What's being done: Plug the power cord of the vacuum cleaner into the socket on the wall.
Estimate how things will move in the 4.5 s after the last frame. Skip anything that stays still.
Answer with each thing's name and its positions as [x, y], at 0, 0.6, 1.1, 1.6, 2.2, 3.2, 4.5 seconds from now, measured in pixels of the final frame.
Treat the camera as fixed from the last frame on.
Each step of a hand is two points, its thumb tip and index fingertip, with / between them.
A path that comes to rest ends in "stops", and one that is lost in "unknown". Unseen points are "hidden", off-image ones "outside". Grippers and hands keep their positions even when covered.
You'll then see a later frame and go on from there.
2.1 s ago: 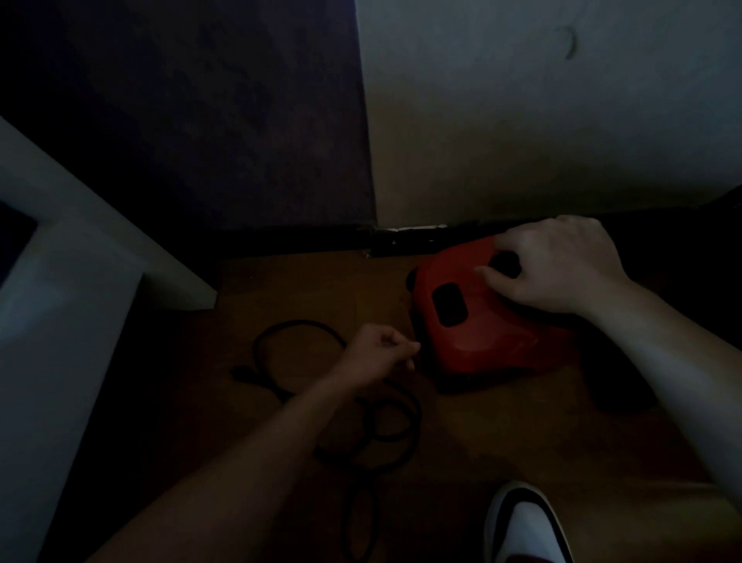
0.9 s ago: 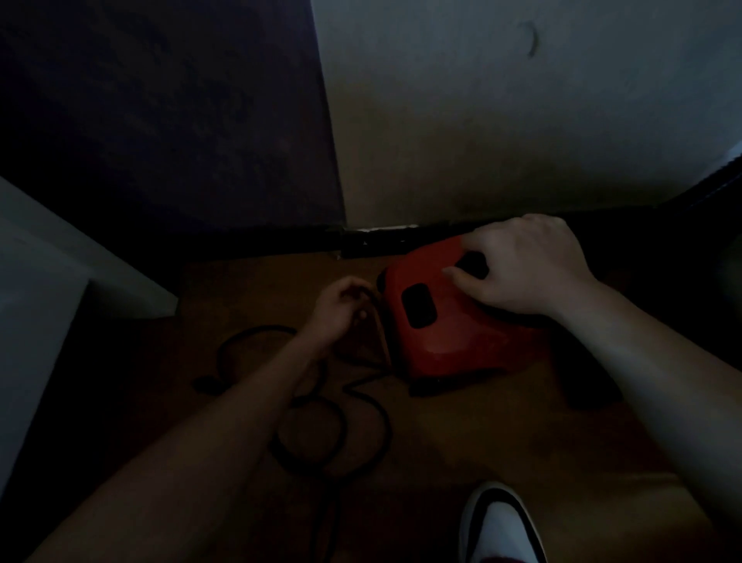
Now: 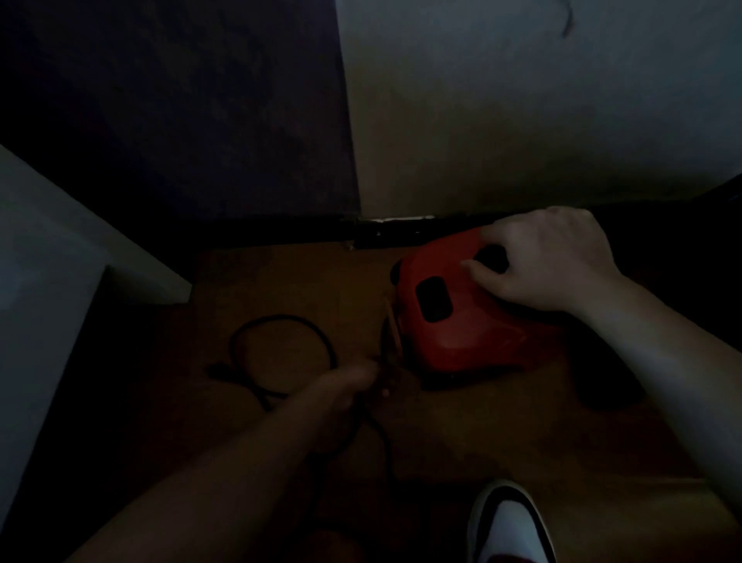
black power cord with plug: [348, 404] [349, 426] [311, 417] [288, 397] [292, 385] hidden hidden
left hand: [387, 378]/[396, 384] [384, 359]/[394, 383] [329, 446]/[344, 413] [228, 391]/[231, 357] [237, 375]/[226, 348] unknown
right hand: [461, 262]/[494, 257] [459, 260]/[489, 251] [326, 426]/[313, 390] [313, 396]/[302, 347] [309, 389]/[300, 336] unknown

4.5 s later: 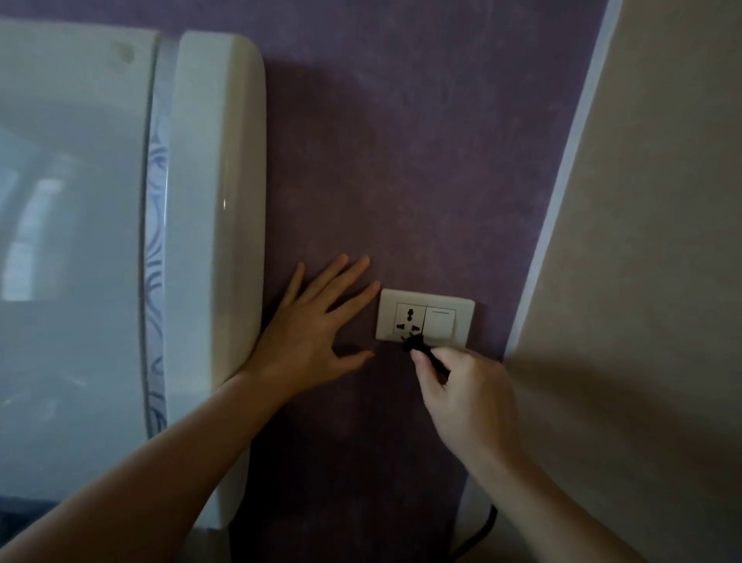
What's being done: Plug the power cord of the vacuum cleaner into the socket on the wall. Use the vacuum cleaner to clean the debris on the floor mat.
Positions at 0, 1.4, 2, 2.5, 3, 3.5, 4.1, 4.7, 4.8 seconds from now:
black power cord with plug: [427, 353] [415, 335] [411, 335] [420, 427] [396, 393] stops
left hand: [368, 353]/[373, 281] [368, 355]/[373, 281] [364, 354]/[373, 283] [364, 354]/[373, 283] [362, 341]/[378, 282] [621, 486]/[621, 433] outside outside outside
right hand: [417, 353]/[430, 385] [402, 335]/[421, 363] [397, 332]/[413, 360] [398, 322]/[408, 355] [449, 374]/[465, 390] outside outside unknown

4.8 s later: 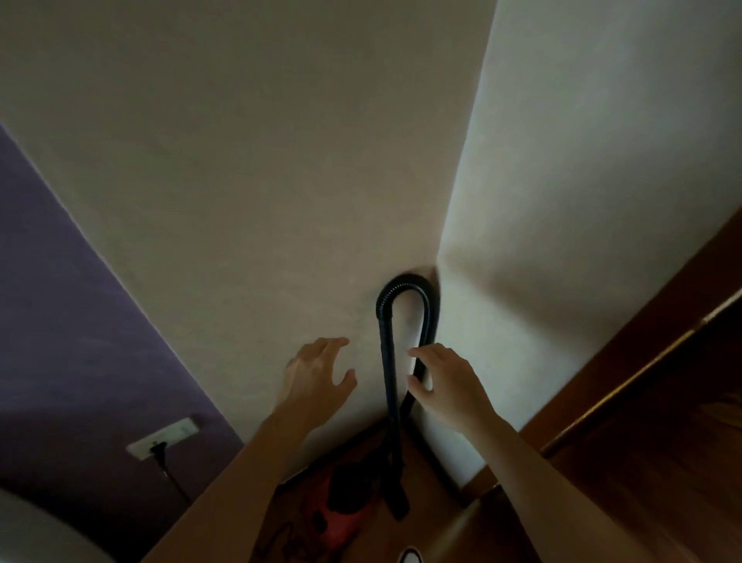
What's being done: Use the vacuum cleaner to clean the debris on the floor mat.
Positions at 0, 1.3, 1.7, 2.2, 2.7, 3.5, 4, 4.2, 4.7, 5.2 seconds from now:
black vacuum wand with hose and floor nozzle: [391, 392] [393, 384] [402, 406] [441, 492] outside outside outside outside outside outside
left hand: [352, 374]/[345, 345] [367, 336]/[391, 307] [379, 351]/[400, 331] [414, 405]/[431, 388] outside/[492, 535] outside outside outside outside outside
right hand: [408, 376]/[409, 353] [382, 345]/[382, 332] [388, 366]/[389, 357] [419, 424]/[419, 422] outside/[495, 549] outside outside outside outside outside

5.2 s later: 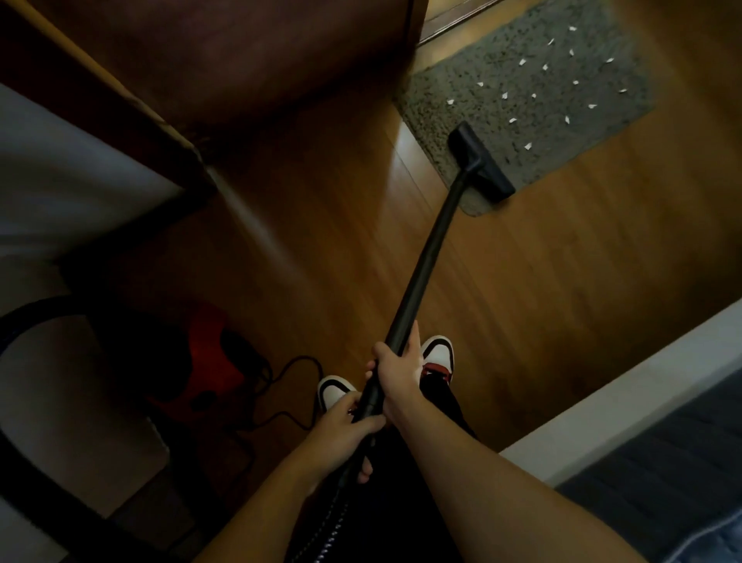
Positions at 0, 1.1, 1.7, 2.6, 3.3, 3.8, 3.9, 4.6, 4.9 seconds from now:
black vacuum wand with hose and floor nozzle: [422, 274] [379, 315] [378, 318] [370, 320] [391, 287] [428, 244] [437, 236] [456, 209] [416, 220]
left hand: [386, 418]/[384, 407] [226, 421]/[224, 414] [237, 424]/[199, 399] [246, 417]/[200, 398] [353, 368]/[353, 369] [396, 338]/[392, 348] [405, 326]/[402, 333] [430, 289]/[421, 305] [388, 304]/[381, 315]
right hand: [374, 349]/[413, 319] [355, 366]/[378, 338] [355, 365]/[373, 345] [355, 367]/[364, 348] [357, 341]/[379, 316] [392, 286]/[422, 267] [399, 282]/[428, 260] [419, 257]/[451, 234] [380, 269]/[414, 244]

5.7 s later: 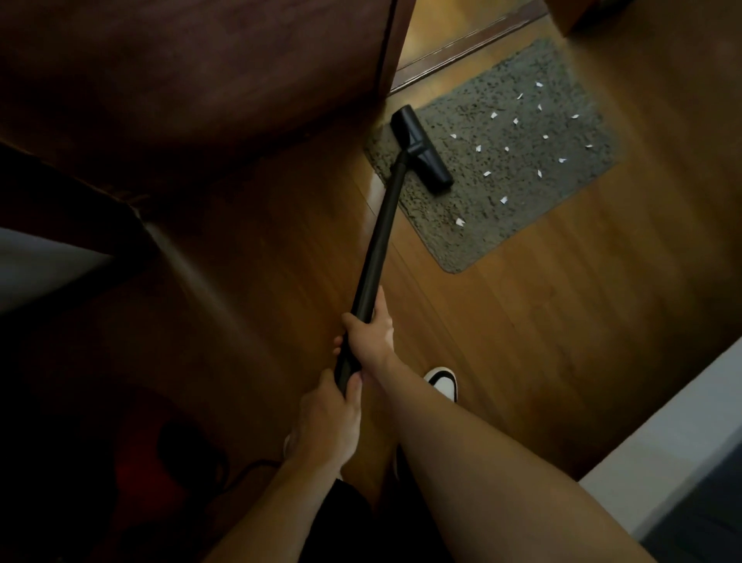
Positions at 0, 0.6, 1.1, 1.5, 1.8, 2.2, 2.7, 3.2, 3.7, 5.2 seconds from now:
black vacuum wand with hose and floor nozzle: [373, 262] [420, 235] [381, 302] [379, 347] [403, 346] [470, 322] [487, 308] [420, 360] [414, 337] [420, 270]
left hand: [354, 366]/[345, 381] [414, 325]/[398, 340] [353, 415]/[348, 413] [334, 466]/[327, 453] [364, 461]/[355, 453] [445, 415]/[431, 430] [462, 404]/[448, 424] [385, 469]/[381, 488] [388, 440]/[376, 455] [396, 363]/[385, 378]
right hand: [343, 319]/[377, 285] [391, 285]/[420, 254] [341, 358]/[380, 323] [335, 403]/[376, 366] [358, 398]/[398, 364] [430, 362]/[461, 334] [443, 352]/[473, 323] [377, 408]/[419, 371] [374, 382]/[410, 345] [381, 317]/[413, 286]

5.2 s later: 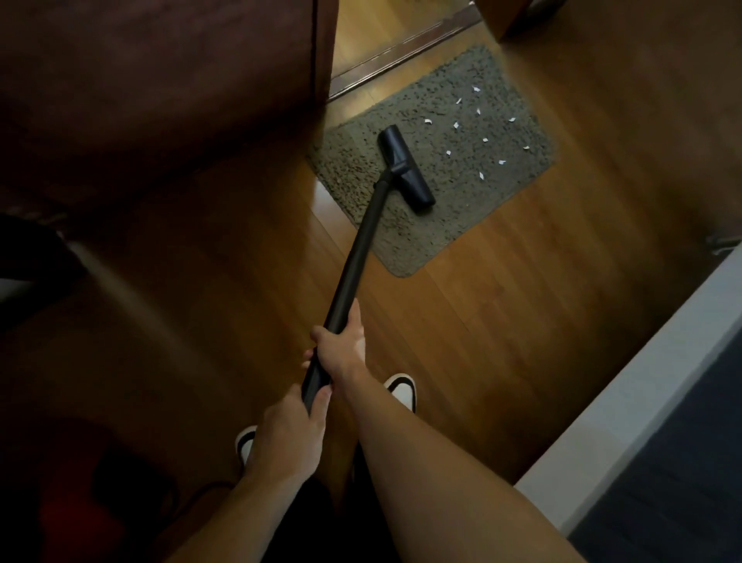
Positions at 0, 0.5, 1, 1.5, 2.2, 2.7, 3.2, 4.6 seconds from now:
black vacuum wand with hose and floor nozzle: [349, 282] [287, 279] [344, 233] [409, 178] [381, 229] [327, 297] [372, 298] [401, 254]
left hand: [322, 380]/[316, 394] [249, 385]/[248, 394] [323, 324]/[313, 347] [400, 256]/[388, 280] [364, 315]/[358, 343] [283, 396]/[282, 405] [352, 403]/[353, 408] [387, 357]/[382, 370]
right hand: [313, 332]/[348, 298] [252, 335]/[289, 297] [312, 285]/[339, 256] [379, 231]/[401, 208] [348, 281]/[380, 249] [281, 344]/[327, 312] [342, 351]/[368, 317] [367, 301]/[393, 282]

